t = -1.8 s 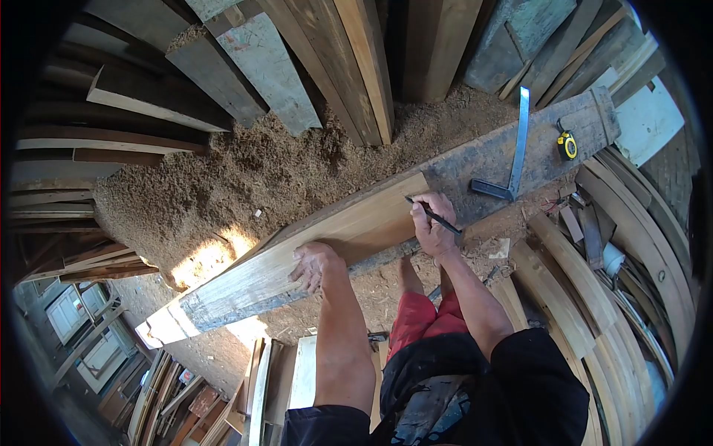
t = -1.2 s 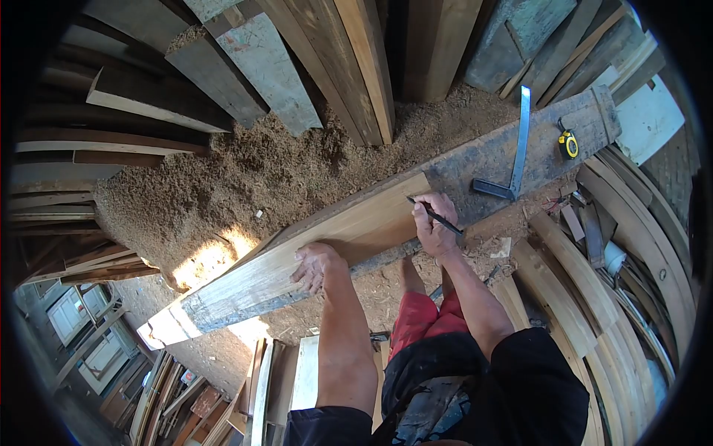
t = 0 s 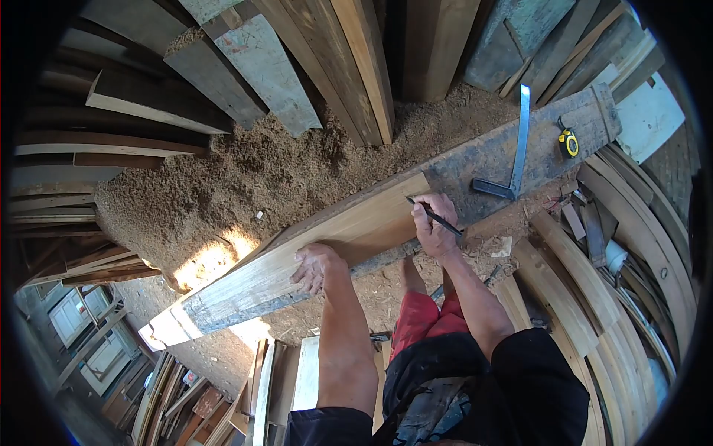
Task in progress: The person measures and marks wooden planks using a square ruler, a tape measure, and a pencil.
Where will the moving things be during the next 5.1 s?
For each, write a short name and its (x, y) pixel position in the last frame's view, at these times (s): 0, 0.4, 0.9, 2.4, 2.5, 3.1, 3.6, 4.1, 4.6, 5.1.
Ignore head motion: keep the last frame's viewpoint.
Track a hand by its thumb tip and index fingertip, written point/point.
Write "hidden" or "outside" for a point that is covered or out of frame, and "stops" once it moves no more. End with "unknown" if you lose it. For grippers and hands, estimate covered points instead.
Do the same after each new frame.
black pencil: (435, 215) (435, 216) (413, 219) (418, 214) (418, 215) (427, 221) (417, 224) (416, 223) (418, 226) (422, 226)
right hand: (417, 207)/(419, 202) (418, 207)/(420, 201) (394, 212)/(396, 204) (399, 207)/(399, 200) (400, 207)/(399, 201) (406, 212)/(407, 206) (397, 218)/(398, 212) (397, 215)/(396, 208) (401, 216)/(401, 211) (404, 215)/(403, 208)

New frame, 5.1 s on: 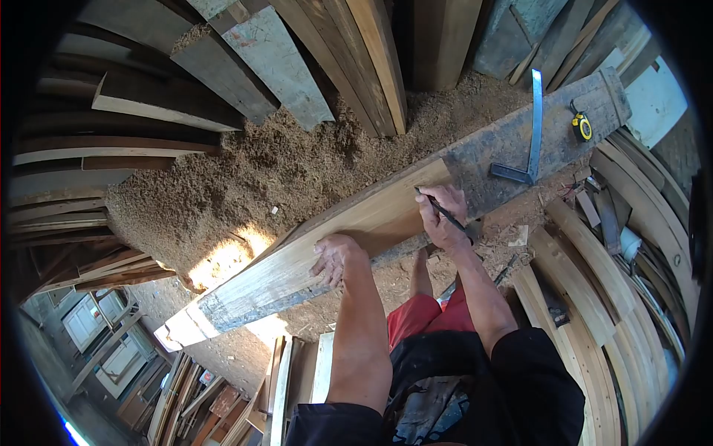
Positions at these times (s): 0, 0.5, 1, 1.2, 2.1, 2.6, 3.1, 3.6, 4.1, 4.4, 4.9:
black pencil: (443, 212) (446, 212) (457, 208) (453, 215) (443, 208) (442, 212) (446, 217) (506, 201) (471, 254) (448, 285) (410, 327)
light brown wooden plank: hidden hidden hidden hidden (346, 227) (347, 227) (347, 226) (346, 226) (343, 227) (325, 246) (325, 246)
yellow and black tape measure: (582, 127) (582, 127) (582, 127) (582, 127) (582, 127) (582, 127) (582, 127) (582, 127) (574, 123) (527, 229) (396, 315)
right hand: (425, 201)/(424, 194) (427, 205)/(425, 199) (440, 199)/(440, 193) (435, 205)/(436, 199) (427, 199)/(426, 189) (428, 202)/(426, 194) (430, 210)/(428, 202) (501, 171)/(508, 157) (568, 120)/(583, 109) (530, 222)/(522, 205) (394, 333)/(386, 300)

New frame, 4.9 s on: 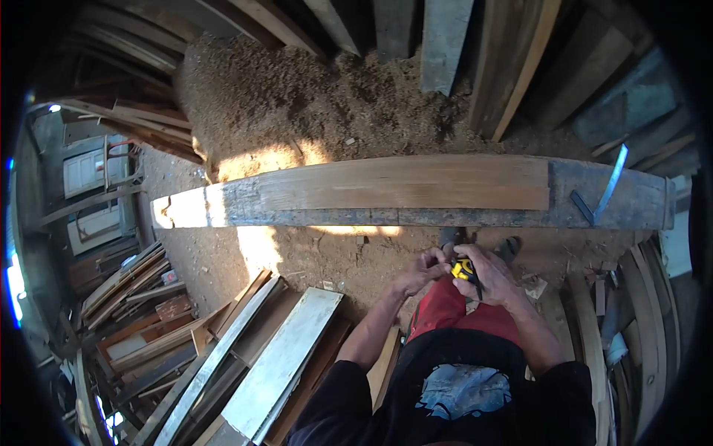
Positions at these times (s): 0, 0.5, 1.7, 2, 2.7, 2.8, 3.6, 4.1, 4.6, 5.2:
black pencil: (477, 283) (579, 207) (564, 192) (559, 215) (619, 205) (620, 205) (558, 200) (543, 200) (544, 199) (548, 195)
light brown wooden plank: (396, 183) (396, 183) (425, 186) (419, 180) (429, 176) (427, 176) (427, 179) stops
yellow and black tape measure: (462, 269) (577, 199) (561, 184) (557, 200) (623, 191) stops
left hand: (444, 265)/(441, 262) (247, 201)/(247, 202) (255, 184)/(259, 186) (283, 181)/(270, 191) (392, 167)/(359, 180) stops
right hand: (460, 282)/(464, 248) (576, 214)/(574, 186) (561, 195)/(557, 173) (556, 214)/(550, 187) (616, 201)/(622, 181) (618, 200)/(625, 181) (547, 185)/(548, 180) (531, 188)/(533, 183) (530, 187)/(533, 183) (535, 180)/(536, 177)

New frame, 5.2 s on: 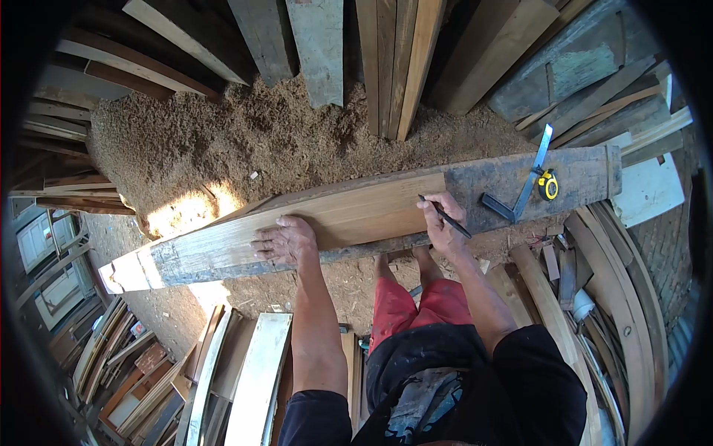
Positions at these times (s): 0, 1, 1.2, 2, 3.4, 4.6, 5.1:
black pencil: (444, 216) (430, 214) (431, 216) (423, 212) (428, 224) (435, 210) (439, 216)
light brown wooden plank: (314, 221) (314, 221) (311, 217) (308, 218) (310, 216) (314, 213) (329, 216)
left hand: (279, 218)/(255, 235) (278, 217)/(253, 235) (276, 213)/(252, 231) (275, 211)/(249, 226) (275, 210)/(248, 226) (278, 207)/(250, 215) (308, 219)/(294, 187)
right hand: (427, 203)/(428, 200) (414, 205)/(417, 199) (414, 207)/(416, 201) (410, 203)/(410, 193) (410, 215)/(410, 210) (432, 194)/(444, 176) (441, 204)/(454, 191)

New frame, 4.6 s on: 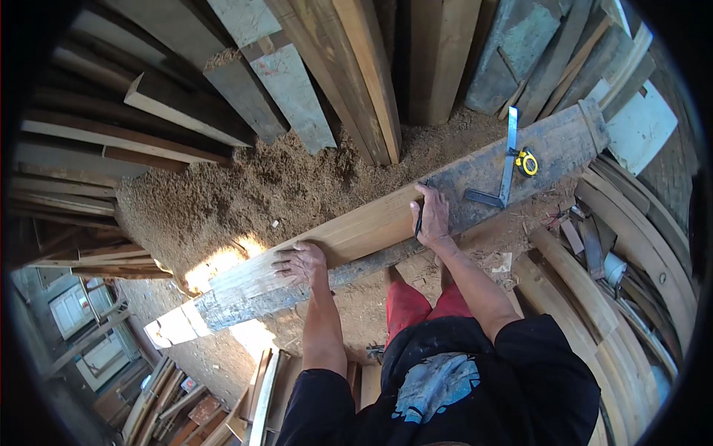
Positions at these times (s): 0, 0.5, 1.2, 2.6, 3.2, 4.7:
light brown wooden plank: (323, 242) (336, 245) (413, 254) (467, 299) hidden (365, 332)
left hand: (296, 244)/(275, 255) (321, 248)/(306, 225) (373, 272)/(371, 243) (446, 262)/(453, 249) (480, 400)/(479, 398) (464, 370)/(461, 372)
right hand: (414, 203)/(420, 186) (420, 209)/(429, 196) (465, 309)/(465, 310) (468, 370)/(472, 371) (484, 392)/(485, 386) (466, 380)/(476, 376)

